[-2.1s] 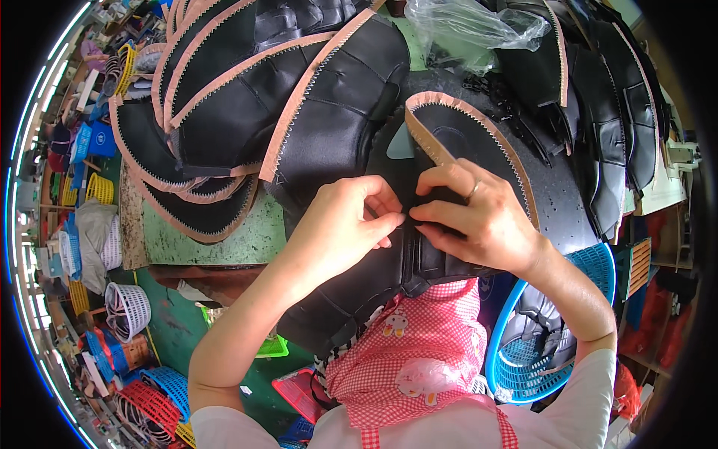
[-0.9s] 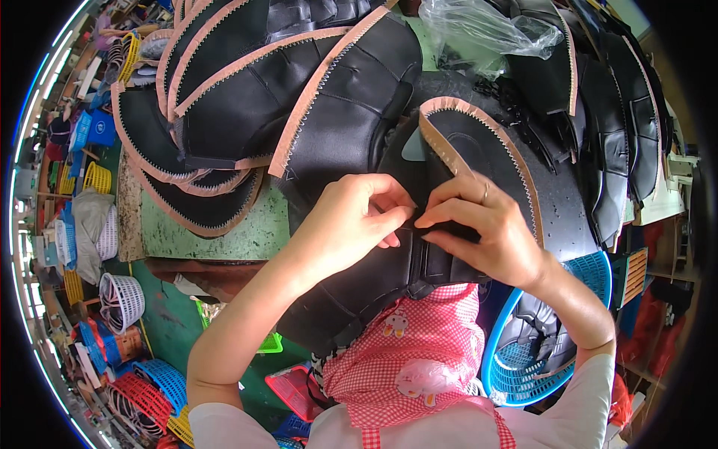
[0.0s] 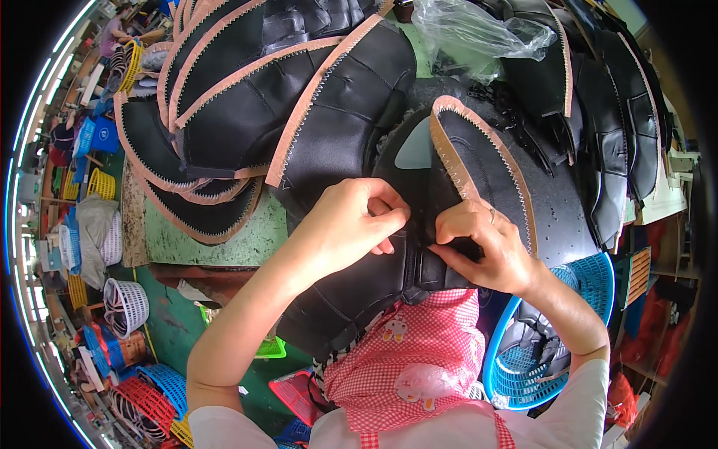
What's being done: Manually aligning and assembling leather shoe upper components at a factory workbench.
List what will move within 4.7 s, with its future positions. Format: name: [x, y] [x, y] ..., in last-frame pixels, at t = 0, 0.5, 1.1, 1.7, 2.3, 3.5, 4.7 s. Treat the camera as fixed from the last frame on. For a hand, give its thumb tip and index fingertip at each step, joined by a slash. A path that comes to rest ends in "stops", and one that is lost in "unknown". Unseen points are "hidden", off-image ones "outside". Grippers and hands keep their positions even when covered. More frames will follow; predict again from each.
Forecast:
black leather shoe vamp with tan trim: [480, 180] [483, 181] [479, 176] [477, 179] [486, 217] [462, 217] [579, 333]
black leather side panel with zipper: [353, 290] [351, 290] [352, 293] [349, 291] [349, 285] [336, 289] [525, 328]
black leather side panel with zipper: [341, 114] [341, 114] [341, 114] [341, 114] [341, 114] [341, 114] [353, 95]
small black zipper slider: [425, 242] [416, 242] [412, 235] [411, 228] hidden hidden hidden
left hand: [404, 215]/[401, 217] [404, 221]/[404, 221] [402, 215]/[403, 214] [407, 215]/[403, 218] [403, 217]/[402, 214] [394, 226]/[389, 211] [328, 125]/[306, 70]
right hand: [436, 251]/[441, 240] [431, 253]/[421, 238] [427, 249]/[417, 233] [426, 245]/[421, 230] [418, 303]/[416, 293] [510, 234]/[533, 217] [542, 284]/[548, 274]

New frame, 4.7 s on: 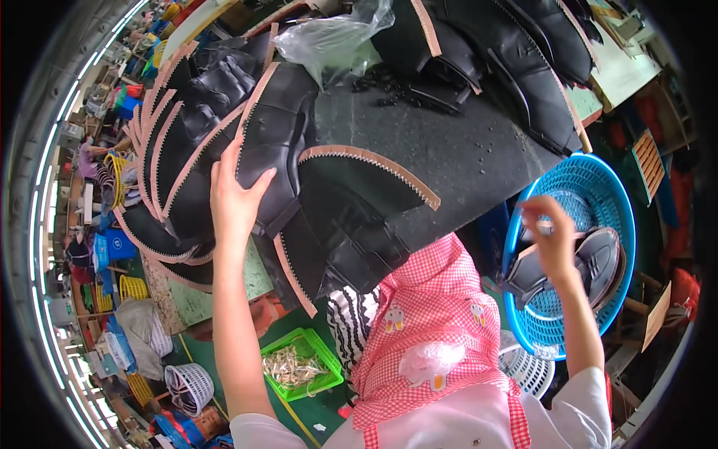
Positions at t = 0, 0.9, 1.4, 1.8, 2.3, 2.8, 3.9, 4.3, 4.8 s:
black leather shoe vamp with tan trim: [348, 208] [392, 197] [382, 186] [383, 186] [383, 186] [383, 186] [385, 164] [390, 160] [401, 161]
black leather side panel with zipper: [275, 140] [290, 168] [259, 151] [316, 228] [321, 234] [323, 232] [271, 245] stops
small black zipper slider: hidden hidden hidden hidden [373, 159] [346, 154] hidden hidden hidden
left hand: [262, 172]/[229, 142] [283, 170]/[262, 139] [267, 144]/[221, 97] [310, 217]/[297, 174] [347, 169]/[340, 159] [347, 167]/[344, 163] [351, 212]/[345, 186] [354, 211]/[358, 183] [378, 207]/[372, 207]
right hand: [525, 220]/[524, 207] [447, 163]/[454, 157] [426, 129]/[424, 105] [386, 100]/[382, 91] [374, 152]/[366, 149] [356, 153]/[352, 145] [364, 181]/[361, 186] [378, 174]/[384, 180] [407, 181]/[371, 163]

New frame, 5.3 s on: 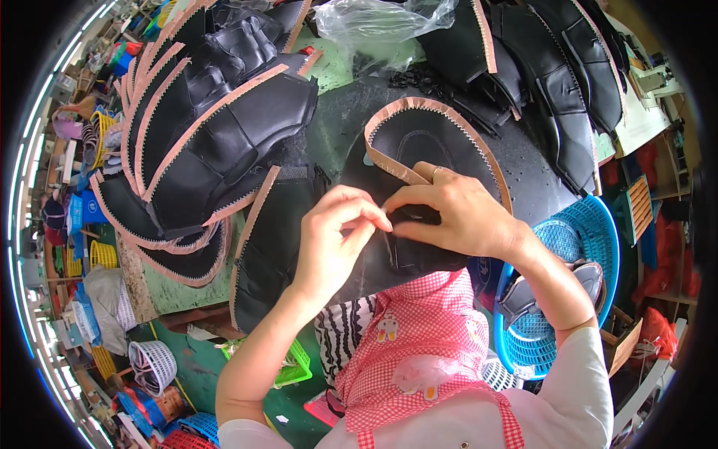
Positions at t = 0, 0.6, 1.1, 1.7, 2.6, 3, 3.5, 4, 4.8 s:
black leather shoe vamp with tan trim: [432, 180] [434, 176] [434, 174] [432, 173] [433, 169] [434, 167] [431, 166] [434, 165] [438, 163]
black leather side panel with zipper: [275, 245] [275, 245] [275, 245] [294, 240] [327, 259] stops
small black zipper slider: hidden hidden hidden [333, 178] [389, 202] stops
left hand: [372, 216]/[376, 214] [351, 194]/[345, 195] [378, 220]/[375, 209] [317, 173]/[318, 171] [378, 196]/[381, 194] [380, 196]/[379, 200] [381, 196]/[385, 194] [381, 209]/[384, 202] [376, 208]/[380, 202]

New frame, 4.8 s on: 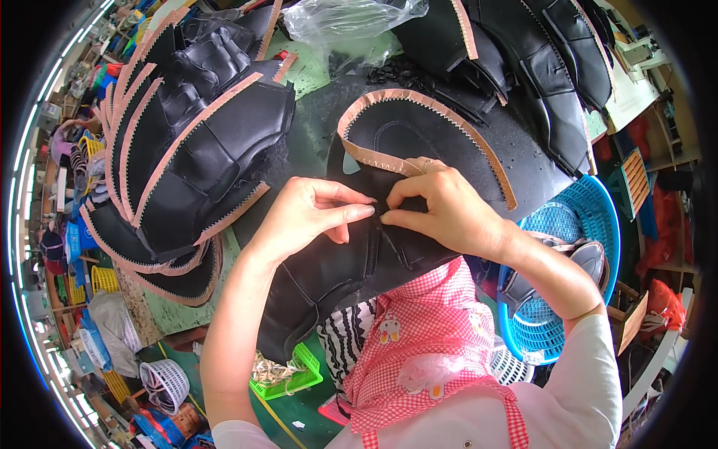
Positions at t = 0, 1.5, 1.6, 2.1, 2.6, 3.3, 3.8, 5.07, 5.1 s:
black leather shoe vamp with tan trim: [424, 159] [428, 160] [429, 160] [414, 162] [411, 164] [411, 188] [414, 177] [421, 189] [421, 189]
black leather side panel with zipper: [316, 267] [317, 270] [317, 269] [318, 272] [320, 263] [330, 281] [329, 278] [328, 285] [327, 285]
left hand: [365, 212]/[368, 204] [366, 210]/[368, 210] [368, 209]/[370, 209] [370, 192]/[371, 197] [368, 191]/[360, 187] [375, 198]/[365, 192] [372, 204]/[365, 198] [369, 192]/[363, 184] [367, 191]/[363, 183]
right hand: [390, 221]/[395, 207] [386, 222]/[394, 210] [388, 222]/[393, 209] [389, 223]/[386, 207] [383, 224]/[384, 207] [410, 247]/[410, 226] [446, 173]/[466, 115] [384, 236]/[385, 230] [384, 232]/[385, 226]

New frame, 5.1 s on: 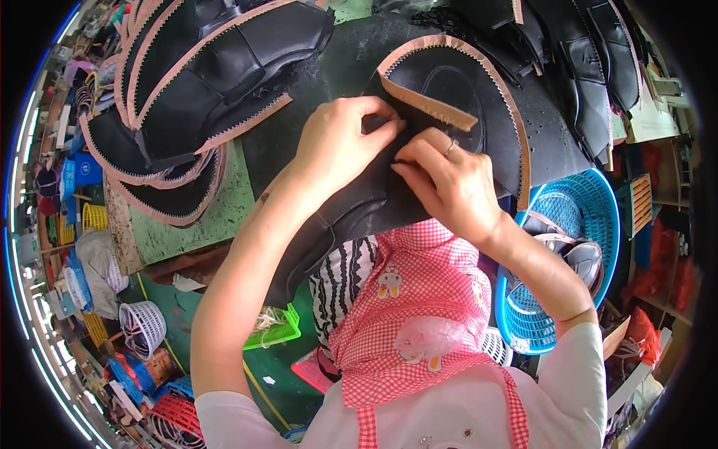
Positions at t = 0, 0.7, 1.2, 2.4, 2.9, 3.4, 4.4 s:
black leather shoe vamp with tan trim: [451, 129] [450, 137] [466, 130] [471, 134] [473, 129] stops
small black zipper slider: hidden [401, 175] hidden hidden hidden hidden [412, 155]
left hand: [393, 124]/[388, 118] [400, 135]/[389, 133] [400, 137]/[395, 139] [402, 140]/[397, 144] [399, 133]/[397, 141] [403, 138]/[398, 147] [402, 141]/[401, 150]
right hand: [405, 167]/[408, 160] [406, 121]/[393, 95] [413, 182]/[425, 148] [408, 199]/[411, 183] [415, 168]/[414, 157] [419, 167]/[418, 156] [419, 167]/[423, 153]

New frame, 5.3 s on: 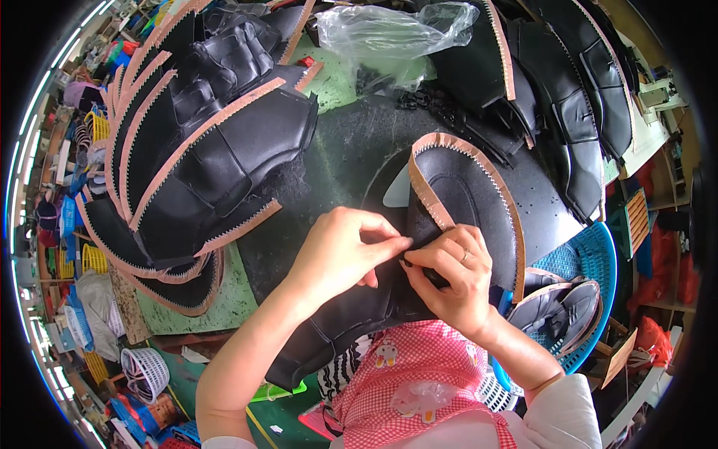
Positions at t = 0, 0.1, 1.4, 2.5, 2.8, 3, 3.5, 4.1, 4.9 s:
black leather shoe vamp with tan trim: [466, 219] [467, 220] [465, 228] [448, 285] [474, 279] [529, 295] [575, 314] [598, 324] hidden
black leather side panel with zipper: [340, 312] [339, 311] [340, 310] [333, 317] [339, 315] [370, 335] [517, 296] [518, 306] [518, 306]
black leather side panel with zipper: [220, 166] [220, 166] [220, 166] [220, 166] [220, 166] [220, 166] [246, 149] [335, 252] [327, 284]
left hand: [401, 242]/[397, 248] [402, 241]/[398, 246] [406, 246]/[401, 249] [408, 257]/[399, 251] [412, 261]/[404, 255] [447, 286]/[449, 275] [238, 147]/[208, 109] [326, 242]/[314, 205] [367, 230]/[360, 218]
right hand: [410, 267]/[413, 258] [406, 266]/[414, 257] [411, 267]/[419, 257] [501, 260]/[521, 246] [514, 262]/[532, 262] [541, 286]/[557, 278] [597, 317]/[604, 312] [426, 130]/[416, 116] [426, 162]/[422, 146]

